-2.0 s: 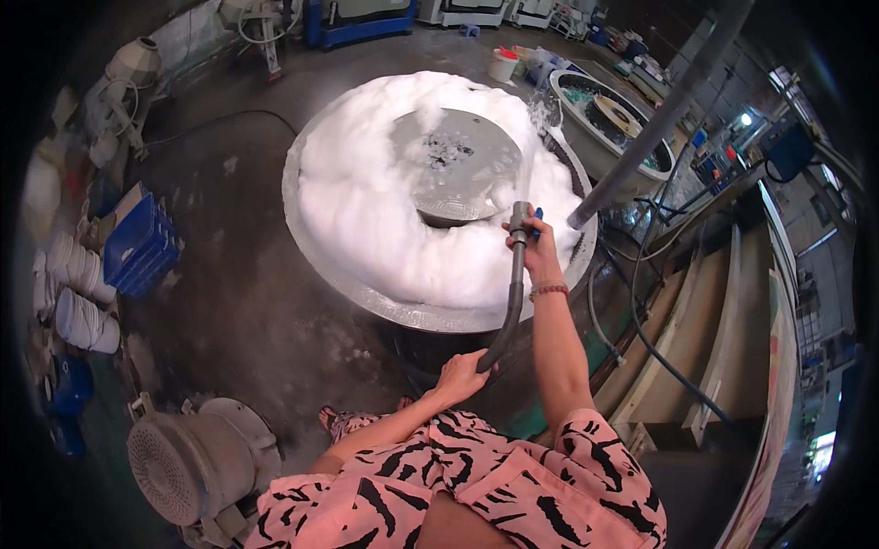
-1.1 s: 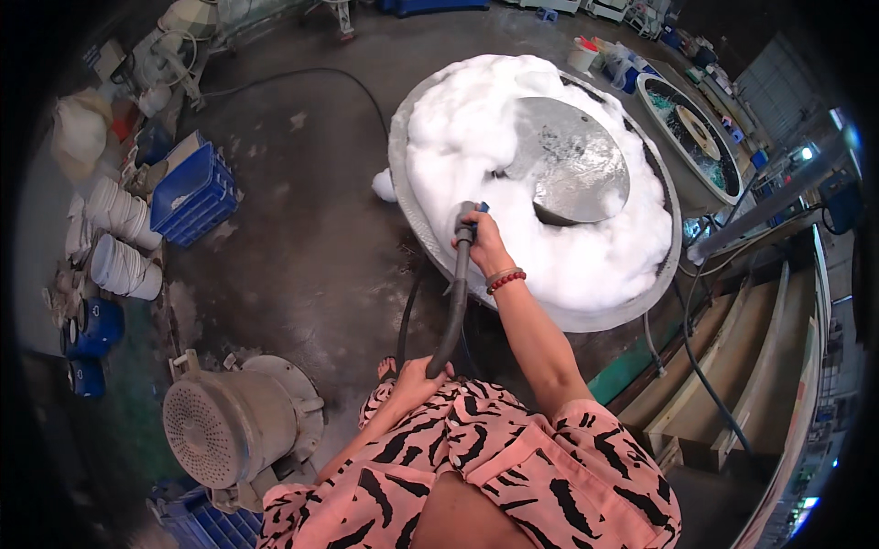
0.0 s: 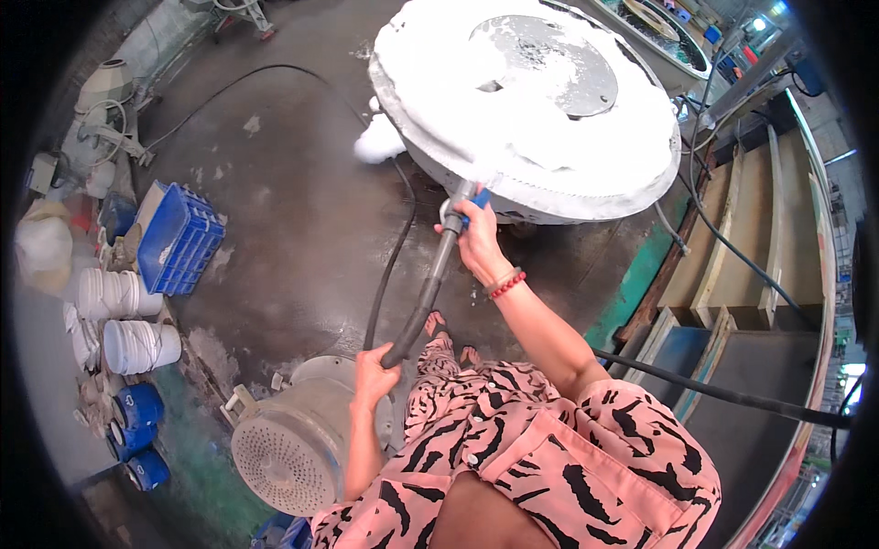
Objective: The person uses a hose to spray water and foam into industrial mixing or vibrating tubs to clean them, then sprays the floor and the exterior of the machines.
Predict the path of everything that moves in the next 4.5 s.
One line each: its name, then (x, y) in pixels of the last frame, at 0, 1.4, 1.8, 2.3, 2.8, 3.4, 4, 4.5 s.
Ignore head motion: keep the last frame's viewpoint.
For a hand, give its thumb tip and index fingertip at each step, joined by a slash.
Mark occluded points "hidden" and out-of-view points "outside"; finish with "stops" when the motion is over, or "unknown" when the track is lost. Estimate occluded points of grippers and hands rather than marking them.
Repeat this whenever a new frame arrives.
black water hose with blue-valve nozzle: (431, 285) (381, 280) (340, 264) (383, 269) (462, 275) (573, 301) (612, 274) (569, 227)
left hand: (396, 363)/(401, 354) (375, 375)/(378, 371) (345, 354)/(349, 347) (351, 361)/(358, 355) (433, 355)/(440, 350) (511, 360)/(516, 354) (563, 336)/(566, 332) (540, 299)/(544, 298)
right hand: (458, 206)/(469, 185) (423, 64)/(418, 63) (398, 108)/(397, 104) (485, 86)/(501, 92) (647, 322)/(643, 328) (587, 419)/(589, 419) (583, 426)/(588, 422) (585, 428)/(587, 423)

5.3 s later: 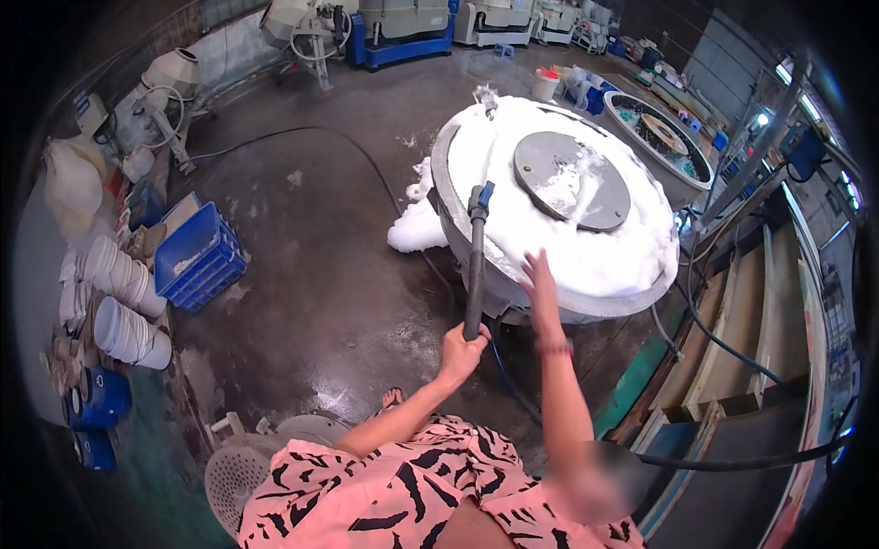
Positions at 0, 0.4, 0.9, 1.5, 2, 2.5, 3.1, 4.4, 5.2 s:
black water hose with blue-valve nozzle: (477, 268) (429, 256) (439, 212) (485, 190) (485, 185) (571, 204) (624, 260) (617, 372) (571, 388)
left hand: (483, 337)/(485, 337) (437, 326)/(439, 326) (422, 267)/(422, 264) (477, 226)/(472, 237) (486, 234)/(478, 239) (558, 256)/(550, 255) (601, 309)/(596, 304) (583, 423)/(589, 422) (544, 445)/(543, 441)
right hand: (542, 262)/(543, 253) (422, 184)/(425, 186) (449, 153)/(451, 154) (491, 141)/(493, 141) (490, 135)/(495, 132) (584, 153)/(586, 151) (644, 218)/(645, 213) (647, 316)/(649, 302) (602, 332)/(602, 312)

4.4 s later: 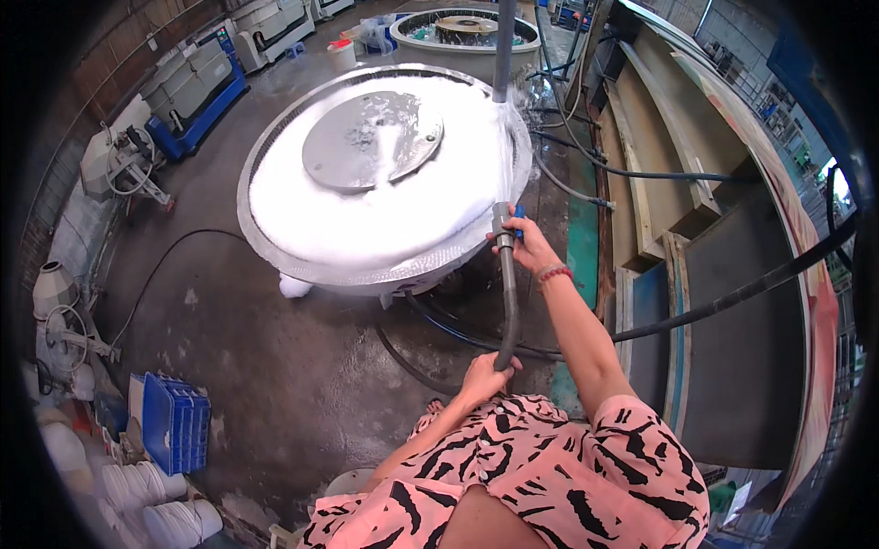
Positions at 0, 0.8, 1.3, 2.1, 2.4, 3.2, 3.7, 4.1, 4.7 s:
black water hose with blue-valve nozzle: (511, 299) (473, 346) (489, 334) (502, 284) (503, 266) (474, 285) (428, 277) (447, 333) (372, 409)
left hand: (508, 370)/(515, 364) (489, 409)/(488, 404) (485, 403)/(492, 396) (514, 355)/(517, 349) (518, 337)/(522, 330) (496, 353)/(498, 346) (456, 351)/(458, 342) (446, 402)/(454, 393) (393, 462)/(394, 452)
right hand: (507, 223)/(505, 204) (463, 276)/(458, 250) (489, 260)/(487, 234) (490, 210)/(482, 190) (490, 197)/(481, 177) (449, 219)/(438, 198) (393, 200)/(388, 181) (439, 252)/(436, 235) (351, 339)/(353, 310)

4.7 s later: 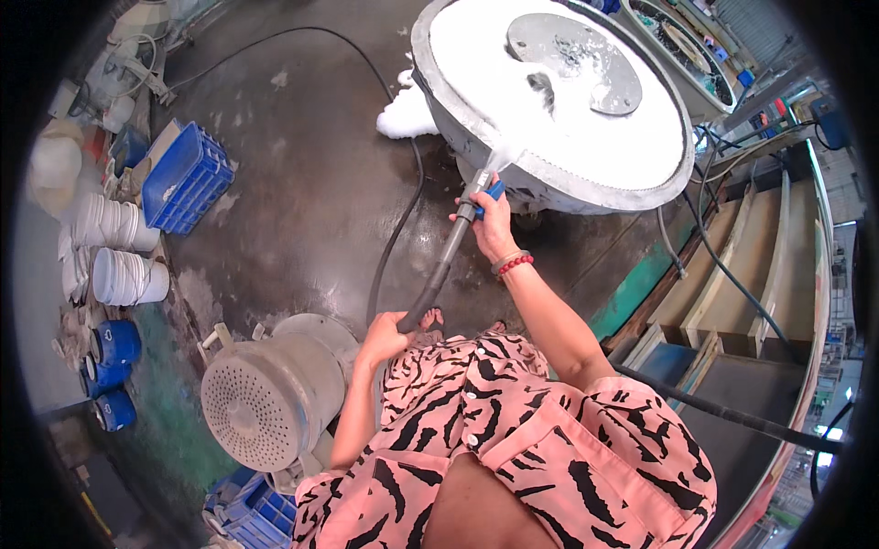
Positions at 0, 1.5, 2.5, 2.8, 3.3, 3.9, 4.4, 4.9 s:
black water hose with blue-valve nozzle: (439, 270) (435, 208) (459, 256) (491, 243) (520, 221) (581, 201) (585, 267) (587, 281)
left hand: (415, 333)/(422, 325) (441, 284)/(447, 278) (423, 319)/(430, 314) (454, 309)/(463, 305) (498, 296)/(504, 294) (556, 275)/(562, 269) (539, 318)/(544, 317) (548, 321)/(549, 321)
right hand: (477, 195)/(490, 173) (427, 123)/(429, 111) (502, 192)/(514, 173) (536, 174)/(544, 157) (542, 148)/(541, 136) (605, 128)/(602, 123) (636, 217)/(639, 202) (618, 245)/(613, 240)

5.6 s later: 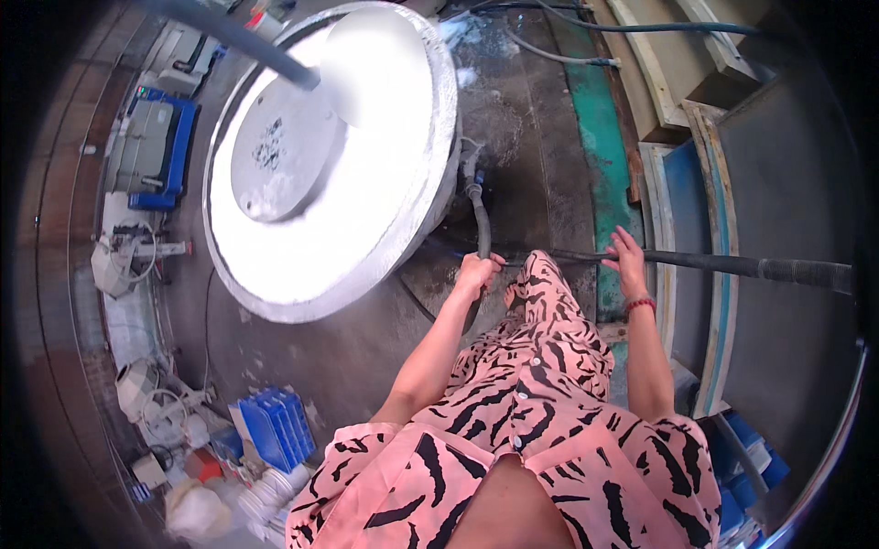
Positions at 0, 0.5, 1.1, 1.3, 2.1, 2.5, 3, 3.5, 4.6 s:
black water hose with blue-valve nozzle: (483, 226) (532, 130) (517, 94) (518, 101) (494, 109) (482, 103) (477, 92) (543, 72) (483, 66)
left hand: (500, 266)/(502, 264) (543, 165)/(542, 182) (540, 108)/(543, 118) (540, 114)/(543, 125) (517, 119)/(518, 128) (506, 114)/(509, 124) (503, 104)/(504, 112) (564, 91)/(557, 101) (512, 79)/(510, 91)
right hand: (615, 239)/(615, 228) (603, 166)/(599, 157) (642, 139)/(638, 137) (637, 139)/(633, 138) (637, 144)/(632, 142) (640, 145)/(635, 141) (647, 148)/(653, 137) (638, 149)/(641, 134) (642, 144)/(646, 129)

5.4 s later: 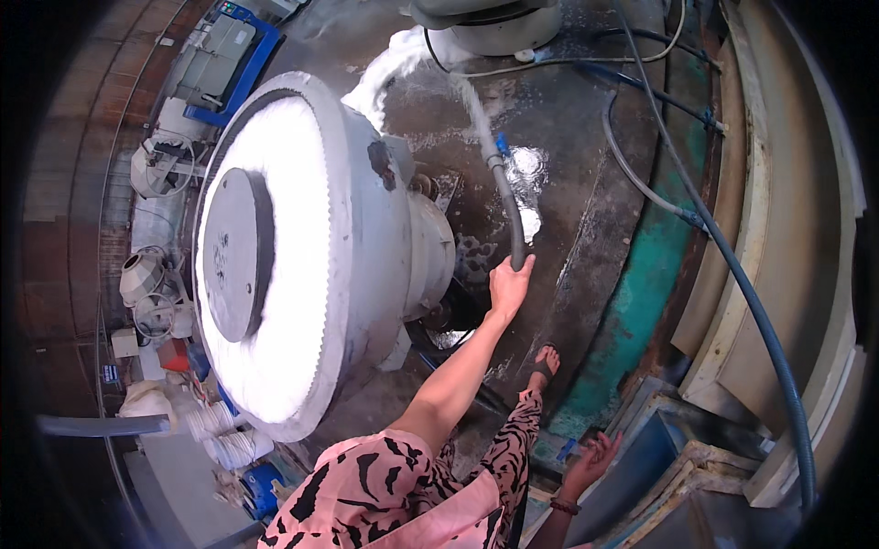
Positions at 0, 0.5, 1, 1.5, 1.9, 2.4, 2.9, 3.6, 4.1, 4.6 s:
black water hose with blue-valve nozzle: (512, 210) (485, 224) (446, 240) (456, 328) (432, 398) (389, 447) (338, 487) (260, 449) (250, 432) (214, 412)
left hand: (530, 256)/(519, 267) (508, 263)/(501, 270) (476, 271)/(473, 286) (470, 373)/(468, 375) (438, 442)/(443, 428) (397, 467)/(396, 466) (345, 502)/(345, 495) (273, 462)/(277, 460) (257, 446)/(262, 440) (221, 420)/(226, 424)
right hand: (595, 448)/(621, 432) (601, 452)/(628, 435) (619, 439)/(648, 423) (555, 470)/(589, 465) (461, 543)/outside (442, 545)/(447, 546) outside (362, 490)/(348, 477) (404, 477)/(401, 462) (349, 441)/(352, 427)

